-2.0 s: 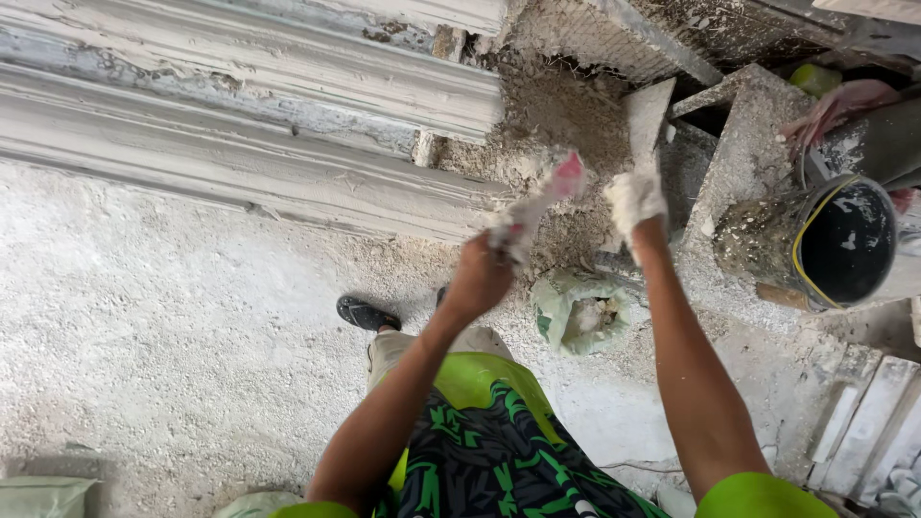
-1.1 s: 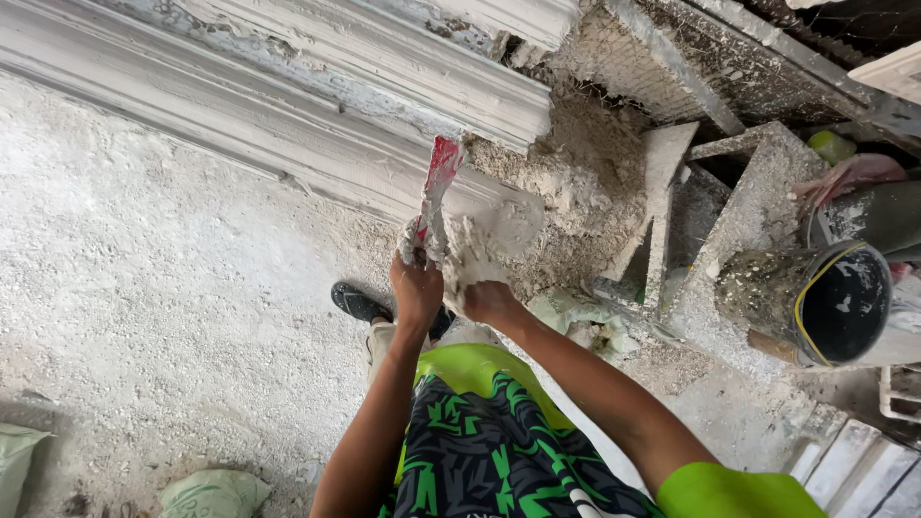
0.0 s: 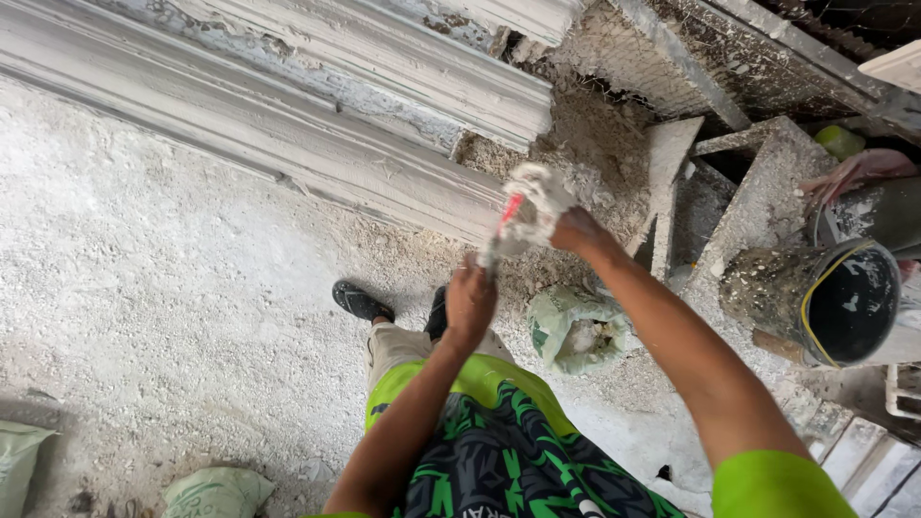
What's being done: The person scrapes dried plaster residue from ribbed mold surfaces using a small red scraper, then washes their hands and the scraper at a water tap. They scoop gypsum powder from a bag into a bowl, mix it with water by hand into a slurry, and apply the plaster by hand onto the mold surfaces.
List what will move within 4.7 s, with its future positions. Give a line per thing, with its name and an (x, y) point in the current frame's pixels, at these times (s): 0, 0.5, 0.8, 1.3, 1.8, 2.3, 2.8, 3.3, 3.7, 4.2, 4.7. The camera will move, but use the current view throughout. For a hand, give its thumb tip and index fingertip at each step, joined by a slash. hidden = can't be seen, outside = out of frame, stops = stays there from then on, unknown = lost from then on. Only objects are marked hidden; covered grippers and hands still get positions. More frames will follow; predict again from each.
red plaster-coated scraper: (505, 223) (544, 233) (502, 225) (533, 227) (451, 212) (456, 215) (576, 222) (365, 216) (91, 253) outside outside
left hand: (493, 263)/(496, 245) (532, 274)/(525, 264) (499, 256)/(492, 250) (519, 277)/(517, 269) (452, 273)/(430, 257) (462, 244)/(454, 230) (559, 277)/(551, 267) (371, 269)/(370, 265) (129, 280)/(139, 273) outside outside
right hand: (528, 223)/(526, 212) (561, 252)/(563, 216) (526, 224)/(517, 191) (540, 248)/(539, 240) (593, 221)/(601, 214) (488, 208)/(469, 159) (577, 254)/(580, 211) (400, 177)/(392, 147) (236, 167)/(215, 148) (88, 135)/(84, 117) outside

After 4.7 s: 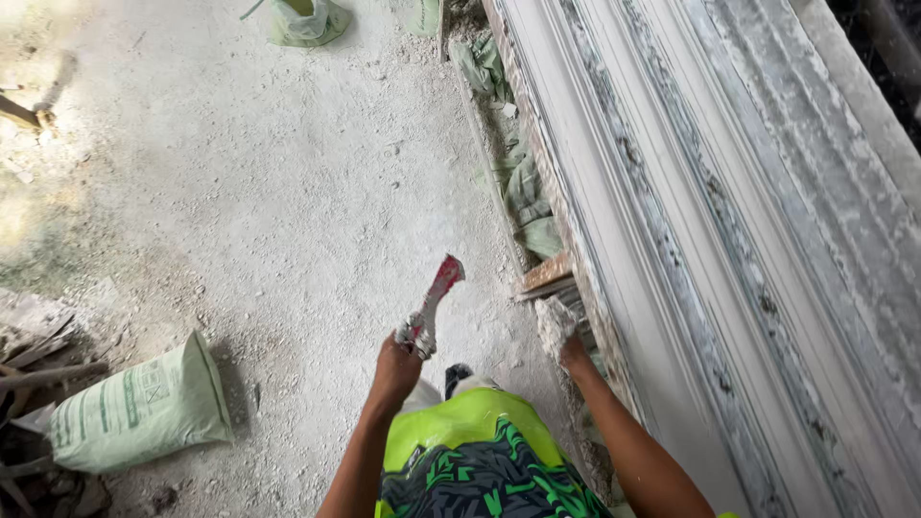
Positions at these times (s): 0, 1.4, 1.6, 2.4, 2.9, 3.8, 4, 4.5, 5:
red plaster-coated scraper: (435, 295) outside outside outside outside outside outside outside (444, 113)
left hand: (425, 341)/(425, 336) outside outside outside outside outside outside outside outside/(468, 10)
right hand: (536, 322)/(538, 307) (462, 20)/(462, 30) (471, 21)/(470, 36) (453, 5)/(460, 30) outside outside outside outside (448, 98)/(455, 109)

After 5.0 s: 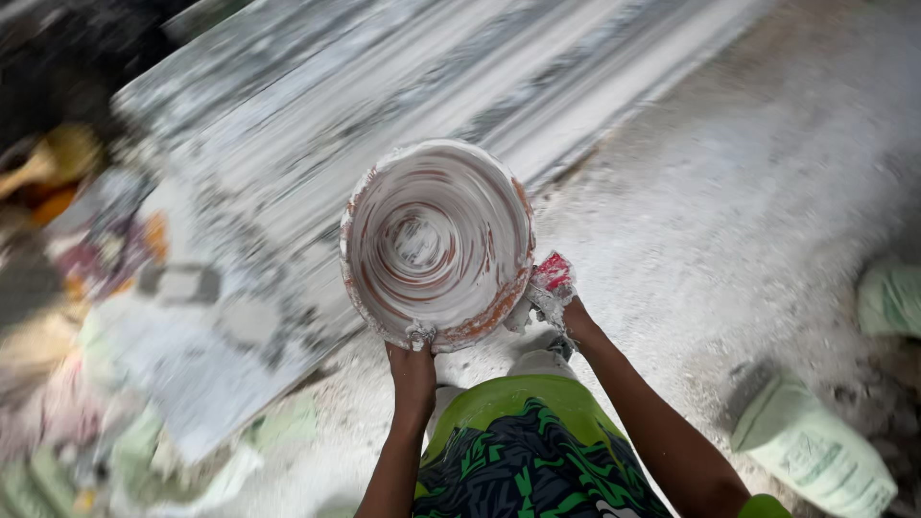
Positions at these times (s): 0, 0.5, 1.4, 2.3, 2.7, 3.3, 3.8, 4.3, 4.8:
red plaster-coated scraper: (544, 285) (758, 303) outside outside outside outside outside outside outside
plaster-coated orange mixing bucket: (437, 245) (762, 177) outside outside outside outside outside outside outside
left hand: (425, 329)/(409, 314) (659, 233)/(644, 220) (869, 71)/(845, 76) outside outside outside outside outside outside
right hand: (530, 287)/(523, 281) (784, 292)/(767, 284) outside outside outside outside outside outside outside

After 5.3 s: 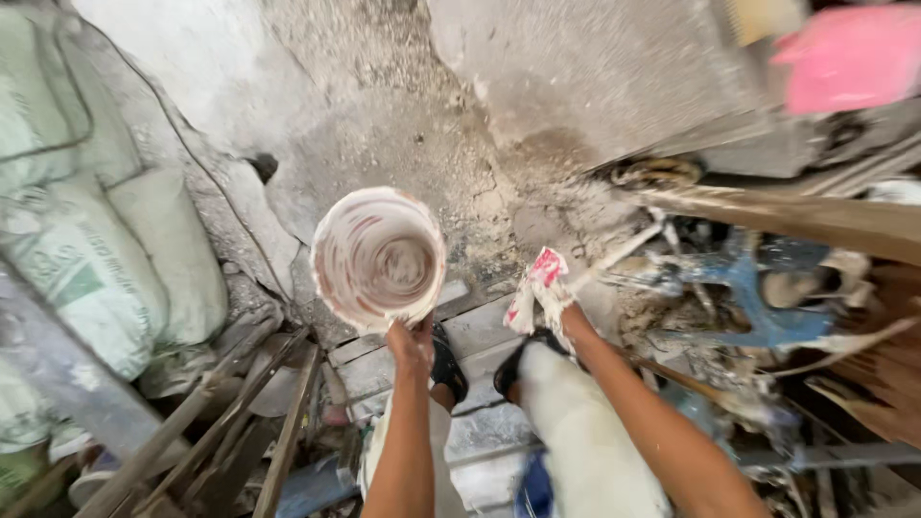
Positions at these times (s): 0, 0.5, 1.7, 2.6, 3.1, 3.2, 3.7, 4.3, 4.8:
red plaster-coated scraper: (535, 285) (484, 196) stops
plaster-coated orange mixing bucket: (378, 260) (420, 186) (435, 185) stops
left hand: (398, 307)/(395, 291) (434, 214)/(435, 200) (578, 231)/(592, 233) (611, 224)/(603, 217) (583, 234)/(583, 230) (594, 234)/(590, 219) (601, 207)/(590, 188) (586, 232)/(587, 206) (602, 221)/(606, 214)
right hand: (525, 296)/(519, 290) (481, 210)/(480, 203) (617, 207)/(597, 193) (594, 215)/(571, 212) (597, 176)/(575, 176) (598, 180)/(569, 171) (591, 216)/(585, 211) (583, 192)/(575, 196) (625, 193)/(606, 172)

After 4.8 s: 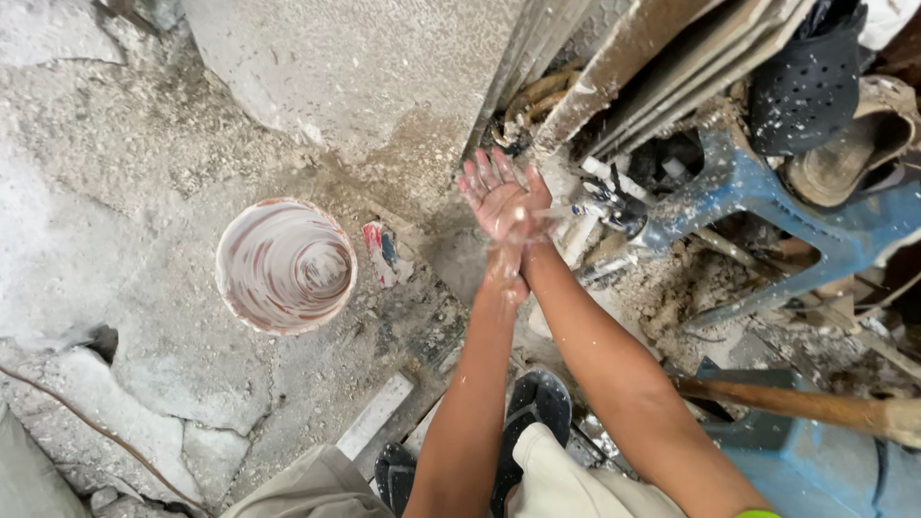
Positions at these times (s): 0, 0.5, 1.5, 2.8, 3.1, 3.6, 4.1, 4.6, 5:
left hand: (518, 209)/(526, 201) (498, 197)/(502, 203) (503, 207)/(529, 200) (544, 227)/(528, 207) (536, 230)/(468, 212) (527, 217)/(522, 172) (524, 247)/(521, 209) (518, 239)/(523, 211) (336, 314)/(329, 329)
right hand: (527, 162)/(490, 149) (497, 194)/(490, 194) (512, 196)/(530, 191) (492, 208)/(481, 193) (460, 180)/(453, 179) (498, 227)/(516, 201) (520, 188)/(507, 209) (515, 187)/(507, 195) (504, 200)/(518, 221)

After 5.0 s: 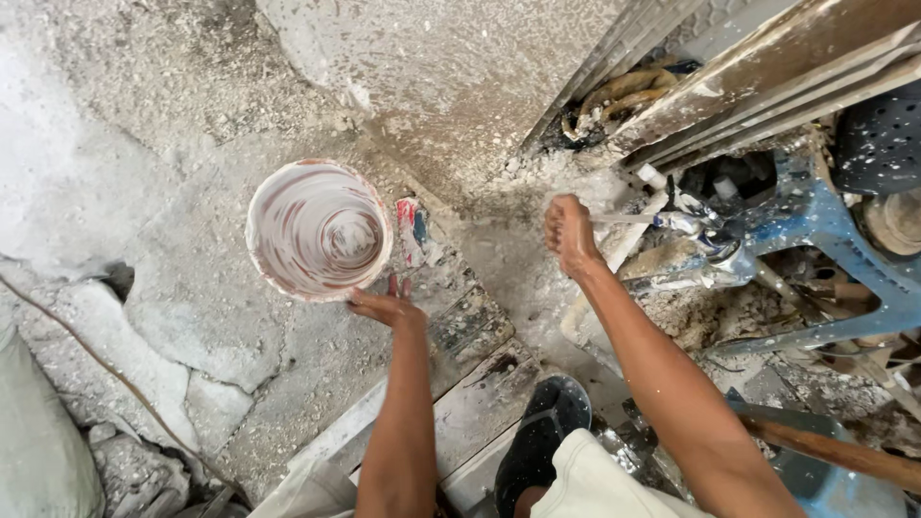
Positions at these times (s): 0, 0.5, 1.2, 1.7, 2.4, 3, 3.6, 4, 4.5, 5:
plaster-coated orange mixing bucket: (319, 230) (411, 178) (533, 247) (498, 236) (525, 227) (545, 226) (547, 224) (541, 224) (381, 188) (317, 228)
black tap handle: (682, 199) (682, 199) (682, 199) (682, 199) (682, 199) (696, 200) (703, 228) (699, 234) stops
left hand: (358, 285)/(348, 299) (361, 237)/(333, 209) (455, 256)/(459, 200) (430, 242)/(432, 192) (451, 237)/(441, 194) (466, 241)/(455, 197) (469, 239)/(455, 200) (462, 245)/(449, 203) (349, 255)/(323, 230) (384, 285)/(357, 287)
right hand: (551, 195)/(563, 218) (537, 225)/(533, 218) (485, 261)/(477, 249) (570, 224)/(580, 219) (618, 259)/(604, 252) (728, 209)/(713, 186) (733, 222)/(704, 213) (741, 237)/(712, 254) (680, 237)/(665, 255) (737, 278)/(715, 273)

